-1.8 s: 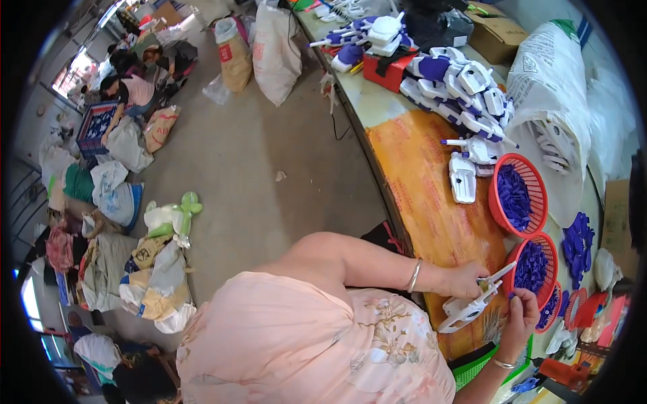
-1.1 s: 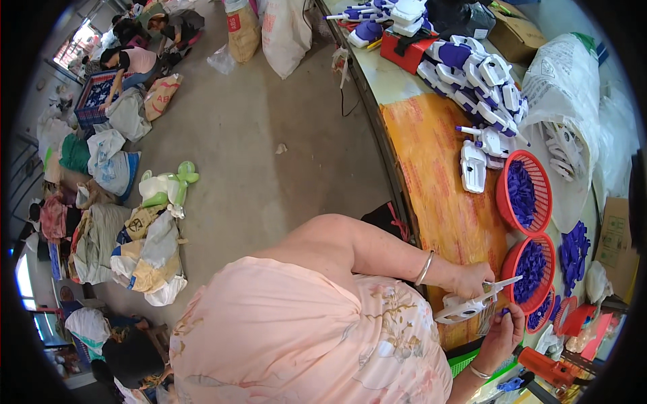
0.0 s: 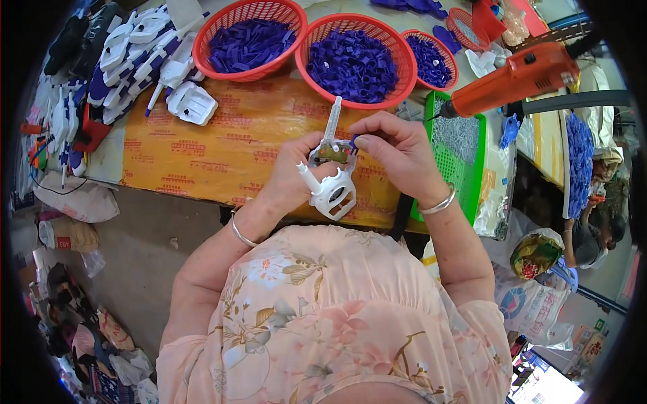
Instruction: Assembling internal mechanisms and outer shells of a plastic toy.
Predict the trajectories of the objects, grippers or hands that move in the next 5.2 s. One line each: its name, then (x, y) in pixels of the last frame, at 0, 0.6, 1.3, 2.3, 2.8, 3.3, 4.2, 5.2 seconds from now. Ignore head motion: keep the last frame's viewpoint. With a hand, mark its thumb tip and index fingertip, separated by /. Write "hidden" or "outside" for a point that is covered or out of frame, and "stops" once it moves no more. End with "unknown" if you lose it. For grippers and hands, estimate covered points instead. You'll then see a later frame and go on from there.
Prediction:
white toy shell with internal mechanism: (333, 158) (334, 159) (318, 146) (319, 153) (325, 156) (321, 156) (331, 172) (335, 158)
white toy cover shell with round window: (333, 194) (332, 194) (327, 180) (344, 144) (357, 146) (331, 152) (344, 169) (355, 157)
small purple plastic cap: (354, 142) (350, 147) (326, 125) (324, 125) (322, 125) (315, 121) (329, 138) (342, 124)
left hand: (340, 169)/(346, 147) (343, 171)/(349, 149) (325, 153)/(328, 137) (333, 151)/(334, 132) (335, 153)/(334, 137) (331, 146)/(328, 134) (338, 172)/(346, 145) (337, 174)/(348, 141)
right hand: (360, 142)/(354, 133) (355, 142)/(351, 136) (342, 200)/(361, 136) (337, 176)/(361, 128) (349, 171)/(356, 138) (323, 182)/(349, 139) (331, 200)/(357, 145) (335, 188)/(363, 138)

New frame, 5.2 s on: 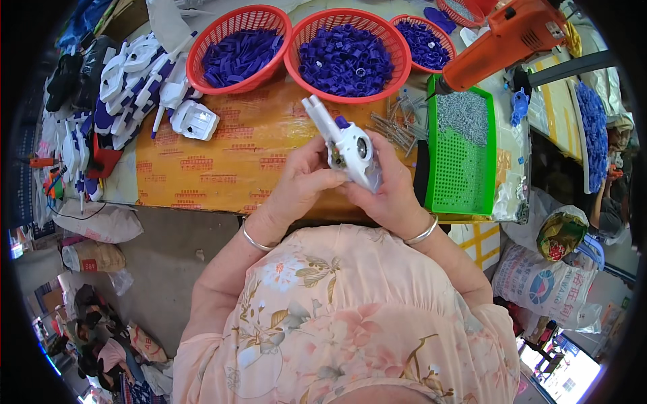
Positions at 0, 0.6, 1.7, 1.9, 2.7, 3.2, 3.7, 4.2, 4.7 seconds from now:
purple plastic trigger strip: hidden hidden (292, 153) (302, 170) (327, 161) stops
left hand: (342, 173)/(350, 138) (205, 78)/(207, 66) (294, 157)/(299, 151) (313, 177)/(314, 168) (330, 166)/(324, 151) (334, 163)/(325, 149) (337, 166)/(323, 154) (341, 170)/(326, 166) (338, 169)/(323, 155)

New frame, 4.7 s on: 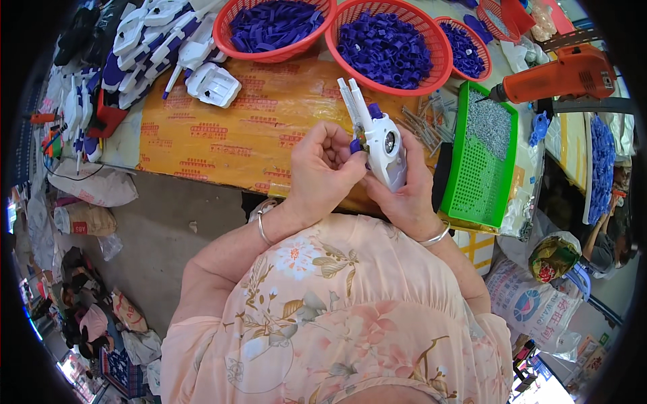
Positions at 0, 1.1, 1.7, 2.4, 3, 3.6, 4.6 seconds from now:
white toy shell with internal mechanism: (369, 147) (357, 164) (356, 164) (360, 162) (350, 134) (353, 124) (372, 126)
white toy cover shell with round window: (386, 147) (370, 157) (366, 157) (364, 155) (346, 157) (352, 146) (385, 139)
small purple plastic cap: (374, 110) (355, 123) (350, 124) (344, 128) (301, 125) (325, 121) (422, 103)
purple plastic trigger strip: (356, 146) (343, 162) hidden hidden hidden hidden (385, 105)
left hand: (364, 158)/(351, 141) (357, 178)/(367, 125) (361, 178)/(369, 128) (360, 172)/(363, 147) (331, 172)/(337, 131) (339, 161)/(347, 127) (357, 176)/(359, 154)
right hand: (363, 176)/(397, 126) (368, 188)/(394, 135) (367, 188)/(394, 134) (372, 184)/(396, 133) (393, 181)/(393, 162) (385, 172)/(404, 124) (411, 119)/(395, 103)

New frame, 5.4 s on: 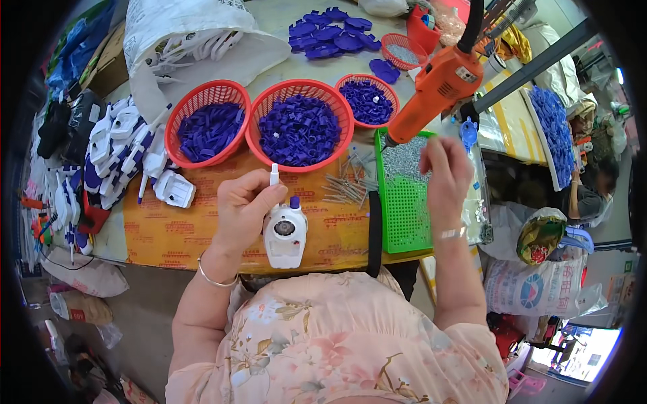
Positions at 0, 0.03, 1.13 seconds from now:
white toy shell with internal mechanism: (285, 239) (287, 242) (296, 261)
white toy cover shell with round window: (285, 233) (287, 236) (297, 254)
small purple plastic cap: (294, 202) (297, 204) (309, 224)
left hand: (287, 188)/(288, 191) (287, 189)/(288, 193) (300, 208)/(300, 216)
right hand: (420, 147)/(416, 147) (423, 135)/(419, 135) (356, 100)/(353, 98)

